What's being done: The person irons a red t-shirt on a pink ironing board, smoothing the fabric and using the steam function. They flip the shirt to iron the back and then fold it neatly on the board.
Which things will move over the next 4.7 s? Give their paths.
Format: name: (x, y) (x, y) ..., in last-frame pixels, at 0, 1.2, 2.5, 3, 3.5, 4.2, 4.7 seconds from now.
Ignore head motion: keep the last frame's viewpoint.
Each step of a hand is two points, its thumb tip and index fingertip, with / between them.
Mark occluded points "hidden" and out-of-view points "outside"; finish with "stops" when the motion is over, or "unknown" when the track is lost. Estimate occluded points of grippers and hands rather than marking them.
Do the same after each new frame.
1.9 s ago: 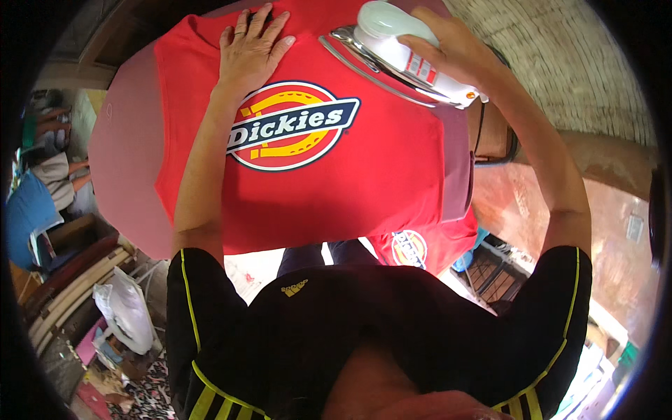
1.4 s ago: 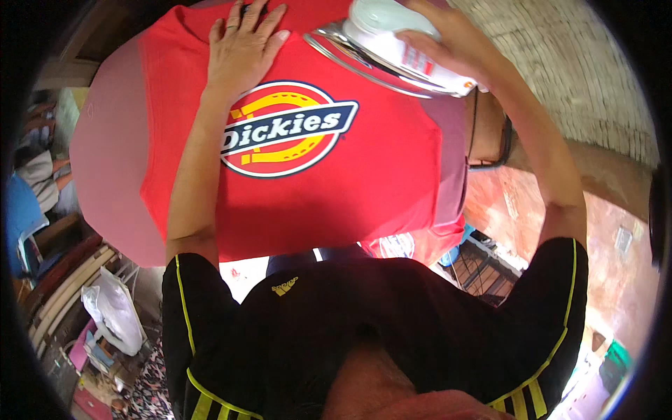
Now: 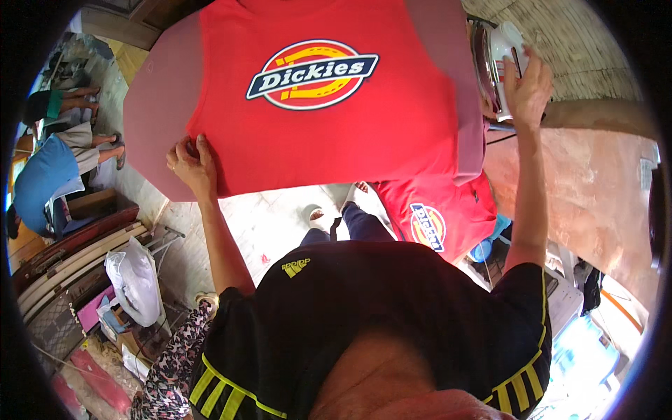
white clothes iron: (501, 71) (505, 73) (501, 80) (506, 93) (416, 69) (394, 16) (412, 52)
red sleeveless Dickies shirt: (315, 84) (315, 108) (322, 109) stops
left hand: (201, 134)/(189, 137) (242, 73)/(232, 59) (403, 37)/(401, 5) (396, 30)/(392, 2) (375, 7)/outside outside outside
right hand: (503, 61)/(520, 51) (405, 63)/(396, 49) (514, 51)/(525, 49) (517, 67)/(523, 72) (422, 53)/(445, 60) outside (424, 30)/(442, 25)

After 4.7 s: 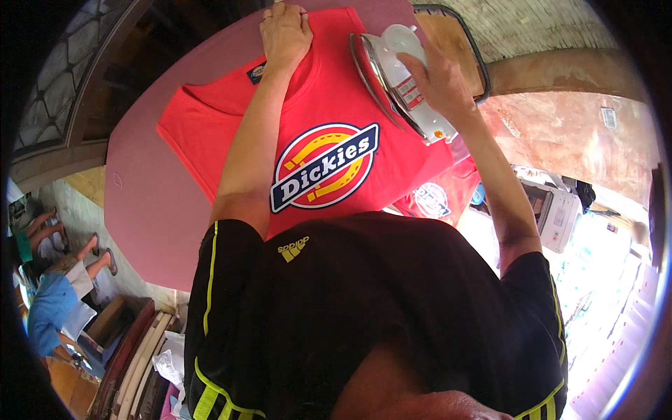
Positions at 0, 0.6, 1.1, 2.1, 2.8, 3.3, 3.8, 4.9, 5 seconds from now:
white clothes iron: (400, 84) (384, 65) (383, 64) (296, 107) (263, 101) (208, 120) (209, 111) (206, 107) (209, 102)
red sleeveless Dickies shirt: (320, 155) (320, 157) (317, 155) (319, 164) (314, 160) (308, 167) (310, 165) (312, 164) (317, 162)
left hand: (303, 13)/(300, 13) (296, 17)/(297, 19) (285, 14)/(287, 14) (177, 90)/(165, 99) (179, 87)/(176, 85) (164, 112)/(160, 112) (166, 113)/(163, 109) (168, 110)/(166, 110) (170, 106)/(165, 108)
right hand: (399, 53)/(411, 39) (378, 32)/(381, 13) (366, 37)/(368, 14) (281, 103)/(275, 74) (222, 82)/(242, 57) (165, 88)/(187, 72) (167, 71)/(192, 54) (167, 73)/(189, 55) (178, 79)/(192, 60)

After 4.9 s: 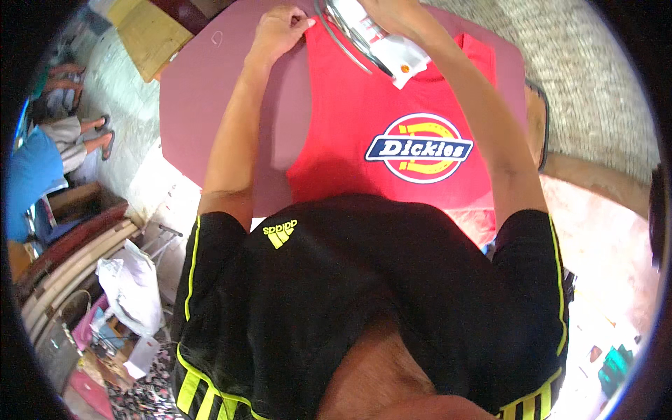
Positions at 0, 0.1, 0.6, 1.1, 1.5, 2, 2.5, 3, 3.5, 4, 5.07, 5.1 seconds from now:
white clothes iron: (370, 38) (381, 37) (358, 38) (347, 46) (335, 102) (315, 167) (318, 181) (556, 57) (445, 82) (430, 87) (499, 82) (516, 91)
left hand: (307, 19)/(301, 18) (310, 17)/(301, 16) (279, 38)/(269, 38) (291, 163)/(283, 173) (287, 164)/(279, 170) (273, 214)/(264, 211) (260, 231)/(252, 226) (374, 89)/(367, 64) (345, 43)/(332, 15) unknown
right hand: outside (362, 0)/outside (338, 7)/(355, 5) (334, 30)/(338, 17) (343, 100)/(334, 74) (325, 165)/(309, 139) (316, 186)/(300, 153) (543, 20)/(545, 11) (444, 74)/(446, 53) (428, 78)/(439, 56) (492, 67)/(491, 54) (514, 70)/(513, 61)

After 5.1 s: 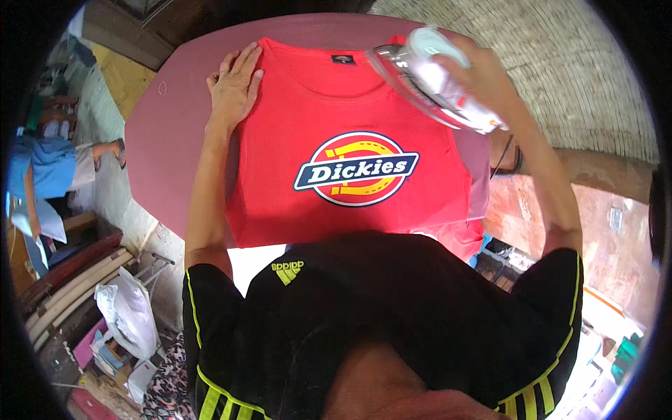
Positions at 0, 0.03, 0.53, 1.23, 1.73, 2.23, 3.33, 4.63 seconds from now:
white clothes iron: (436, 82) (461, 87) (401, 66) (399, 68) (454, 110) (463, 94) (479, 172) (512, 173)
red sleeveless Dickies shirt: (355, 160) (357, 159) (356, 166) (356, 165) (352, 167) (352, 168) (340, 151) (359, 157)
left hand: (264, 69)/(264, 47) (265, 68)/(264, 45) (323, 89)/(327, 76) (317, 99)/(290, 69) (407, 47)/(404, 32) (404, 42)/(397, 37) (390, 32)/(384, 28) (315, 148)/(292, 116)
right hand: (421, 66)/(425, 52) (449, 63)/(454, 53) (392, 67)/(408, 55) (395, 73)/(407, 59) (446, 108)/(462, 98) (462, 70)/(476, 68) (463, 136)/(471, 130) (517, 130)/(515, 138)

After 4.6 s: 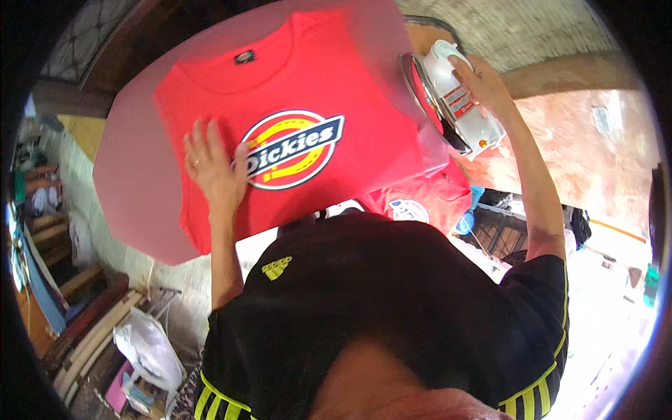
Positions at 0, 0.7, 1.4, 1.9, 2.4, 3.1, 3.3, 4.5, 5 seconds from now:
white clothes iron: (452, 100) (448, 71) (451, 81) stops
red sleeveless Dickies shirt: (288, 139) (280, 145) (284, 144) (286, 146) (290, 155) (420, 340) (423, 304) (409, 208) (414, 207)
left hand: (243, 144)/(213, 122) (200, 187)/(174, 180) (204, 189)/(177, 182) (204, 211)/(176, 201) (188, 232)/(189, 227) (271, 247)/(274, 230) (360, 185)/(368, 179) (330, 178)/(335, 176) (383, 156)/(376, 153)
right hand: (449, 56)/(455, 68) (453, 36)/(461, 45) (314, 39)/(316, 30) (420, 170)/(422, 164) (424, 153)/(430, 152) (485, 333)/(494, 327) (491, 307)/(495, 301) (425, 270)/(427, 268) (419, 259)/(425, 253)

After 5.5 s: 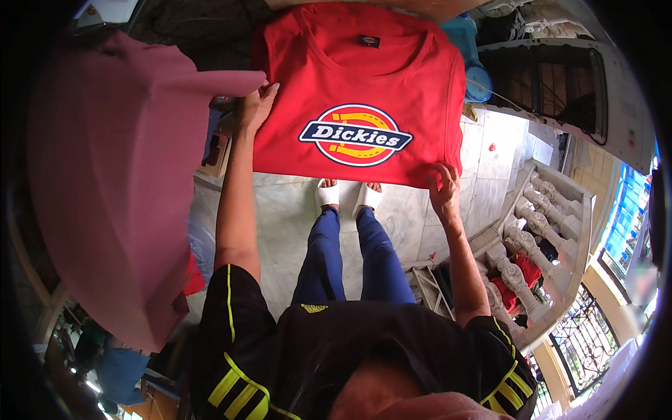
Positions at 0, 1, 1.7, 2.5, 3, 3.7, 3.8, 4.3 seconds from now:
red sleeveless Dickies shirt: (357, 121) (365, 122) (331, 137) (331, 137) hidden hidden hidden hidden
red sleeveless Dickies shirt: (194, 277) (194, 277) (194, 277) (194, 277) (194, 277) (171, 254) (170, 257) (158, 326)
left hand: (277, 84)/(266, 87) (284, 41)/(279, 38) (406, 205)/(400, 181) (257, 288)/(259, 287) (215, 286)/(220, 282) (200, 266)/(205, 267) (200, 267)/(207, 268) (168, 329)/(177, 330)
right hand: (432, 174)/(435, 165) (435, 61)/(436, 47) (422, 123)/(424, 100) (190, 319)/(184, 321) (129, 310)/(126, 314) (129, 314)/(116, 302) (129, 316)/(116, 304) (188, 347)/(163, 348)

